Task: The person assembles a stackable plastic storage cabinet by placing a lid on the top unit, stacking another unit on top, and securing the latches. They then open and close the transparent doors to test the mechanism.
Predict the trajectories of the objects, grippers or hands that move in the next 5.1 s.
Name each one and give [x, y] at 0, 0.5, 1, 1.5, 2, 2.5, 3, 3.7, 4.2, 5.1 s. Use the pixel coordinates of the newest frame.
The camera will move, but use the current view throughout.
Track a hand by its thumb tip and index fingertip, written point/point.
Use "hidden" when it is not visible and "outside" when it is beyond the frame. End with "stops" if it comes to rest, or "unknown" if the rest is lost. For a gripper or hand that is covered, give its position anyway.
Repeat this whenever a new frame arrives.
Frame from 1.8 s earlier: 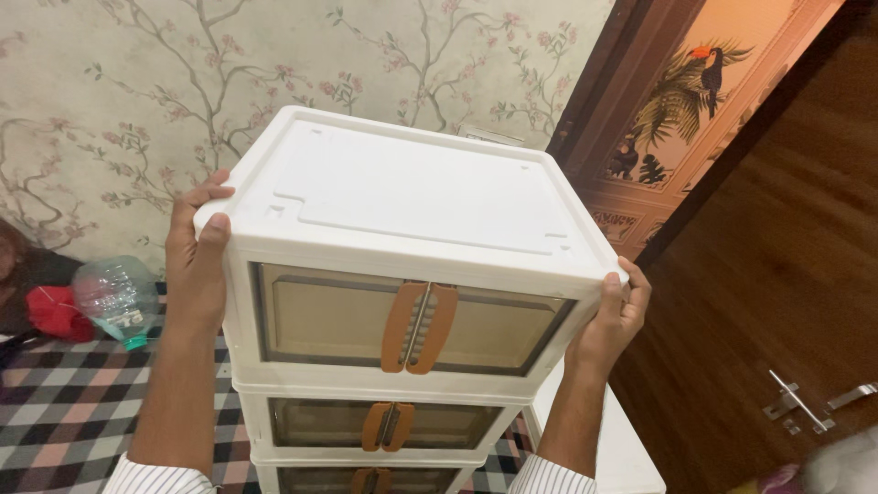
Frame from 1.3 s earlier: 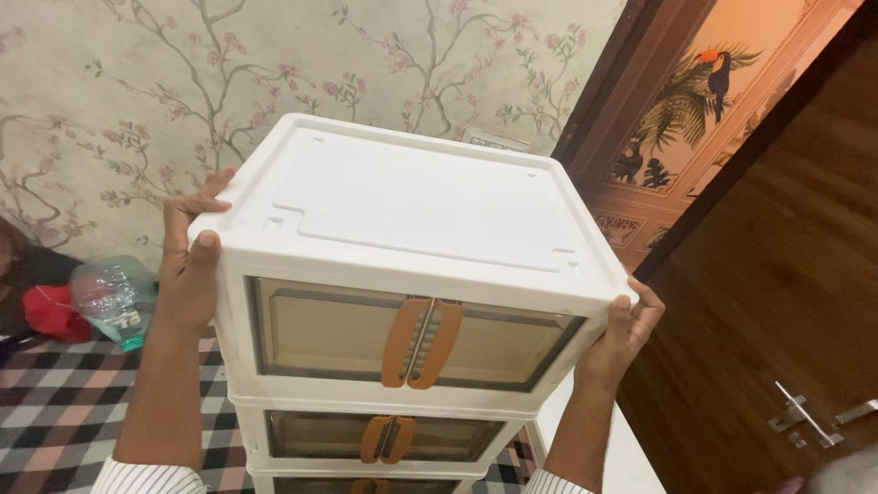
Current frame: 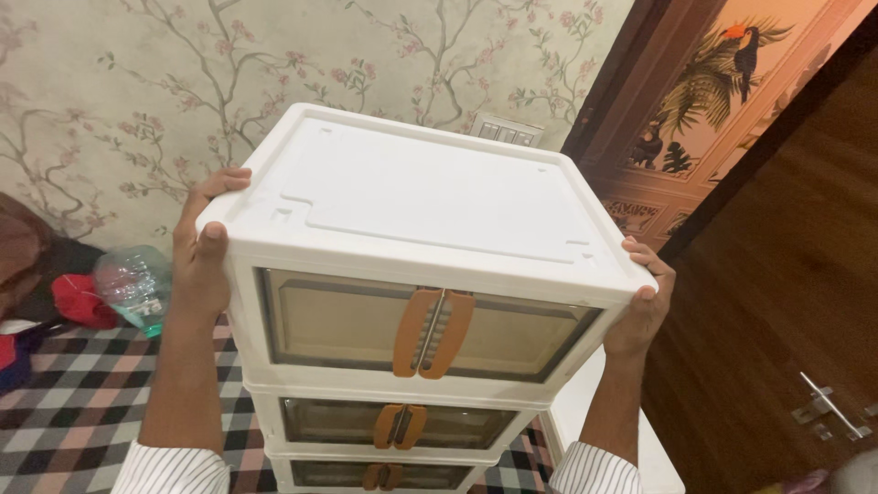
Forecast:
left hand: [208, 227]/[245, 187] [209, 273]/[212, 211] [243, 340]/[220, 305] [280, 427]/[251, 391] outside/[274, 473] outside outside outside outside unknown
right hand: [651, 292]/[636, 258] [653, 307]/[640, 263] [577, 366]/[585, 340] [520, 424]/[557, 388] outside/[515, 493] outside outside outside outside unknown

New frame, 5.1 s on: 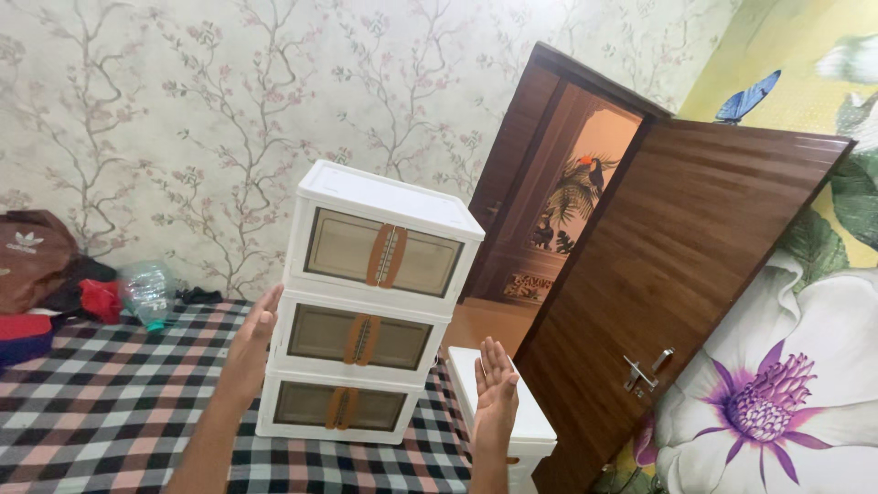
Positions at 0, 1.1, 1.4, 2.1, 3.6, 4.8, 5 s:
left hand: [265, 313]/[281, 290] [273, 317]/[285, 288] [278, 345]/[285, 318] [264, 439]/[270, 423] [256, 433]/[268, 419] [351, 363]/[353, 358] [352, 360]/[353, 357]
right hand: [520, 373]/[499, 344] [529, 382]/[507, 349] [517, 397]/[494, 366] [457, 454]/[443, 437] [432, 463]/[422, 451] [462, 394]/[450, 388] [462, 390]/[448, 386]

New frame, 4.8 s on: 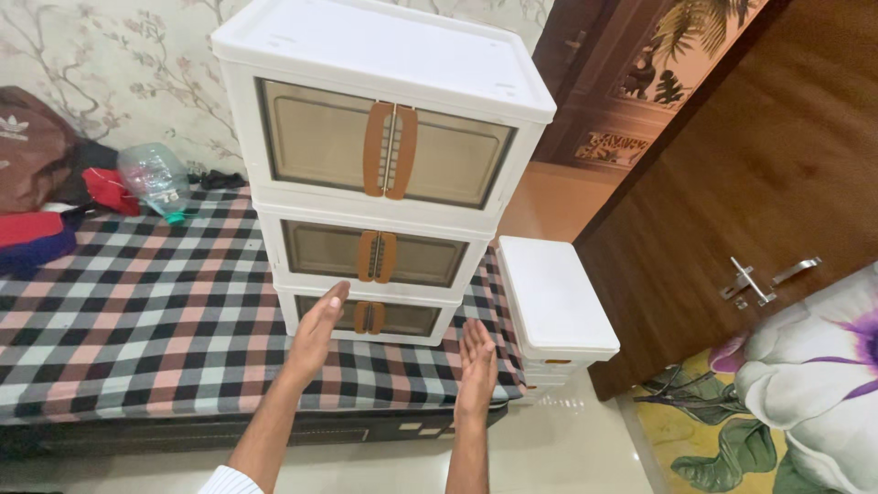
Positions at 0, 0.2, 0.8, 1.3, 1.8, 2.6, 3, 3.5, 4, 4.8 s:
left hand: [332, 299]/[343, 284] [336, 291]/[346, 278] [324, 215]/[340, 204] [332, 169]/[357, 165] [350, 182]/[367, 179] [360, 189]/[372, 181] [364, 190]/[373, 181] [373, 185]/[375, 172] [371, 175]/[371, 168] [359, 177]/[361, 161]
right hand: [493, 344]/[480, 322] [494, 336]/[477, 317] [464, 264]/[454, 256] [430, 208]/[428, 192] [424, 202]/[421, 190] [422, 208]/[412, 198] [418, 208]/[408, 195] [404, 210]/[408, 190] [407, 197]/[409, 189] [422, 204]/[425, 196]

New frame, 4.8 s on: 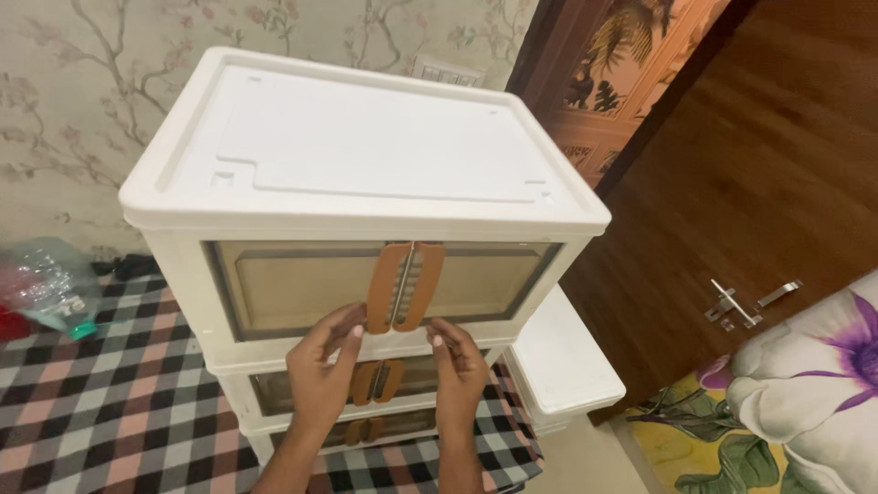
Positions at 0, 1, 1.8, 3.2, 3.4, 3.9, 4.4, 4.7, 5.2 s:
left hand: [356, 327]/[355, 302] [366, 448]/[377, 390] outside/[364, 447] [164, 414]/[216, 371] [157, 411]/[213, 368] [187, 413]/[234, 373] [218, 414]/[263, 377] [247, 411]/[285, 377] [303, 390]/[336, 350]
right hand: [437, 337]/[437, 321] [519, 450]/[483, 399] [517, 493]/[476, 438] [362, 421]/[354, 385] [360, 422]/[353, 386] [358, 428]/[358, 392] [391, 436]/[387, 397] [414, 432]/[404, 393] [455, 396]/[435, 359]

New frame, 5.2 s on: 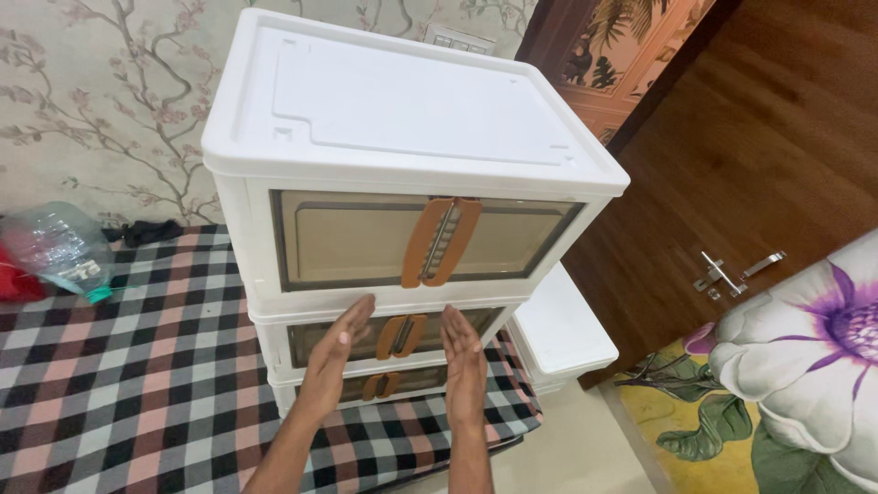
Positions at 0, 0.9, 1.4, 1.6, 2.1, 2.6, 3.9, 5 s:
tinted cabinet door with orange handle: [357, 240] [357, 240] [359, 234] [363, 237] [362, 237] [367, 242] [365, 271] [365, 271]
tinted cabinet door with orange handle: [501, 240] [501, 240] [502, 237] [506, 238] [514, 239] [530, 252] [629, 376] [803, 373]
left hand: [341, 331]/[365, 299] [370, 306]/[388, 272] [374, 305]/[395, 275] [390, 308]/[407, 280] [400, 309]/[408, 277] [407, 327]/[407, 292] [469, 437]/[476, 390] [586, 395]/[575, 357]
right hand: [479, 341]/[456, 310] [488, 317]/[458, 275] [490, 323]/[455, 279] [488, 325]/[452, 283] [478, 323]/[446, 277] [491, 335]/[447, 286] [601, 450]/[538, 377] [690, 417]/[610, 364]

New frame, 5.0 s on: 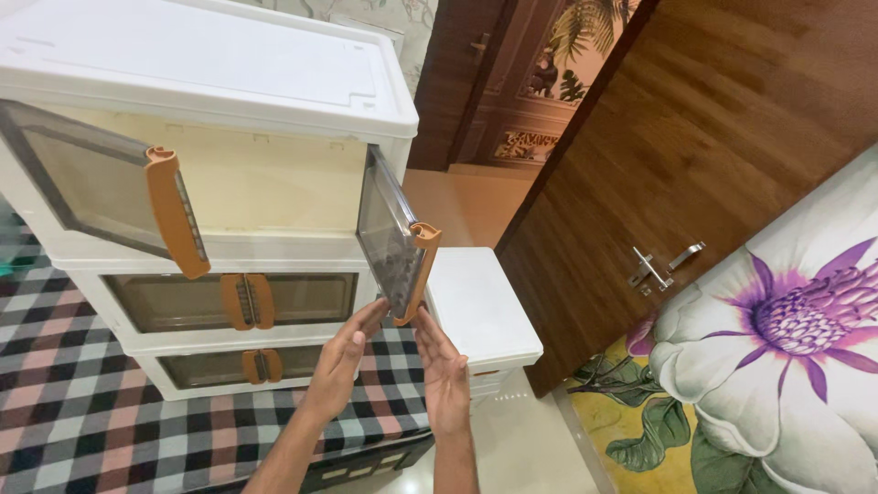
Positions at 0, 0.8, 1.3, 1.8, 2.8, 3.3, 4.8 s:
tinted cabinet door with orange handle: [99, 185] [99, 185] [99, 185] [99, 185] [94, 214] [8, 228] outside
tinted cabinet door with orange handle: [394, 236] [368, 238] [310, 228] stops
left hand: [359, 331]/[380, 302] [278, 334]/[306, 300] [153, 344]/[186, 294] [103, 323]/[135, 278] [16, 351]/[63, 297] outside outside
right hand: [470, 356]/[424, 313] [405, 357]/[384, 317] [317, 349]/[304, 311] [283, 311]/[263, 279] [221, 288]/[173, 283] [133, 295]/[74, 300] [189, 354]/[168, 320]

